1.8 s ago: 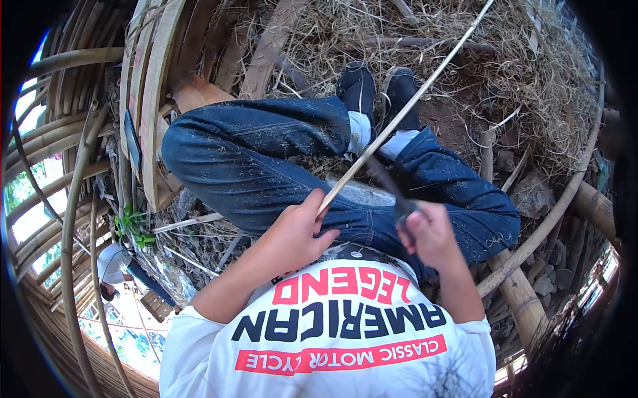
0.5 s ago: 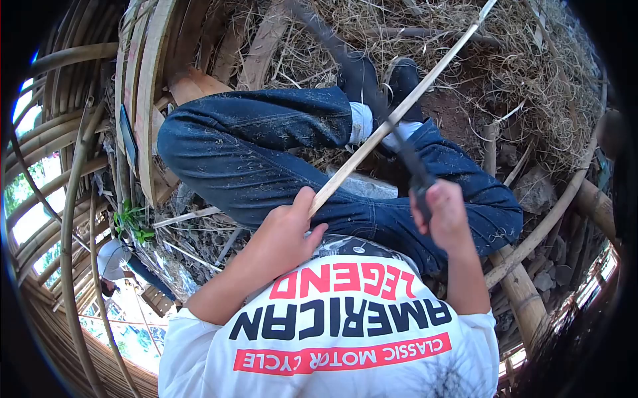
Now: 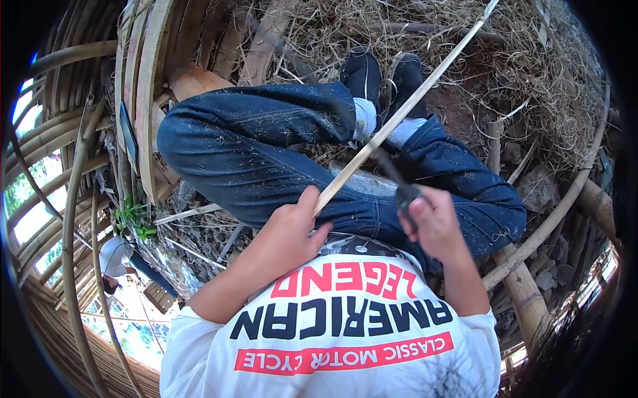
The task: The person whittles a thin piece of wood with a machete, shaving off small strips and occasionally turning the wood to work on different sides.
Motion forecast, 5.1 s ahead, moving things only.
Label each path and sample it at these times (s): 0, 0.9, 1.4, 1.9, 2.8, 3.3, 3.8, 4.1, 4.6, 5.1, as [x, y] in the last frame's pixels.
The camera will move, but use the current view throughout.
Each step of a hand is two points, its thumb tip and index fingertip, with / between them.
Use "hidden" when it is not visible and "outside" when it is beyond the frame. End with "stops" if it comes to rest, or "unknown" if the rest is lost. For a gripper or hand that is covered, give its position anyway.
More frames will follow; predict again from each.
long thin bamboo strip: [410, 104] [416, 106] [412, 105] [407, 108] [396, 118] [398, 122] [395, 124] [396, 124] [393, 126] [401, 115]
machete with dark handle: [349, 121] [418, 95] [428, 94] [420, 95] [323, 141] [312, 159] [328, 143] [435, 106] [409, 118] [397, 133]
left hand: [330, 227]/[312, 207] [336, 232]/[317, 211] [335, 234]/[315, 214] [333, 239]/[317, 215] [339, 248]/[320, 224] [341, 248]/[326, 224] [338, 271]/[317, 235] [341, 273]/[318, 236] [345, 264]/[322, 233] [339, 238]/[320, 218]
right hand: [407, 193]/[403, 214] [447, 166]/[421, 192] [455, 176]/[432, 194] [465, 173]/[442, 193] [393, 237]/[397, 247] [387, 250]/[390, 254] [407, 239]/[398, 248] [456, 189]/[430, 207] [439, 202]/[418, 221] [426, 209]/[415, 233]

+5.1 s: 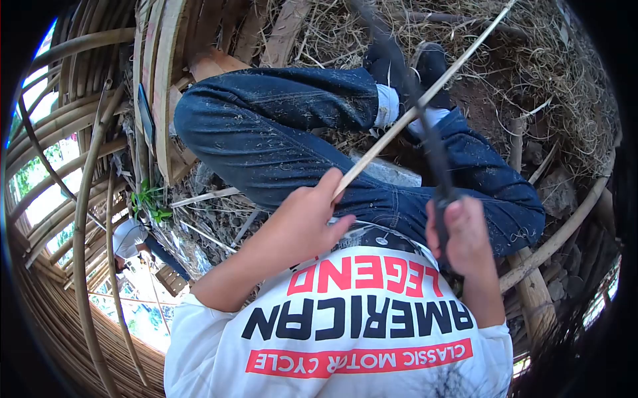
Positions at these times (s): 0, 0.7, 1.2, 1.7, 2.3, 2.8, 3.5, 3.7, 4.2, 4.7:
long thin bamboo strip: [425, 99] [408, 106] [409, 105] [409, 108] [398, 103] [407, 105] [443, 103] [431, 98] [442, 83] [456, 53]
machete with dark handle: [421, 115] [399, 109] [355, 114] [349, 119] [451, 69] [445, 64] [441, 59] [377, 75] [371, 81] [451, 15]
left hand: [356, 224]/[337, 201] [328, 199]/[316, 182] [345, 227]/[334, 199] [332, 258]/[312, 232] [320, 244]/[302, 224] [331, 241]/[311, 219] [368, 244]/[350, 218] [351, 237]/[333, 215] [342, 231]/[324, 212] [330, 235]/[314, 217]
right hand: [449, 196]/[435, 223] [454, 187]/[435, 209] [395, 223]/[399, 223] [442, 192]/[469, 170] [484, 173]/[506, 172] [473, 159]/[493, 163] [464, 158]/[482, 165] [450, 166]/[479, 164] [444, 156]/[476, 154] [479, 108]/[495, 125]

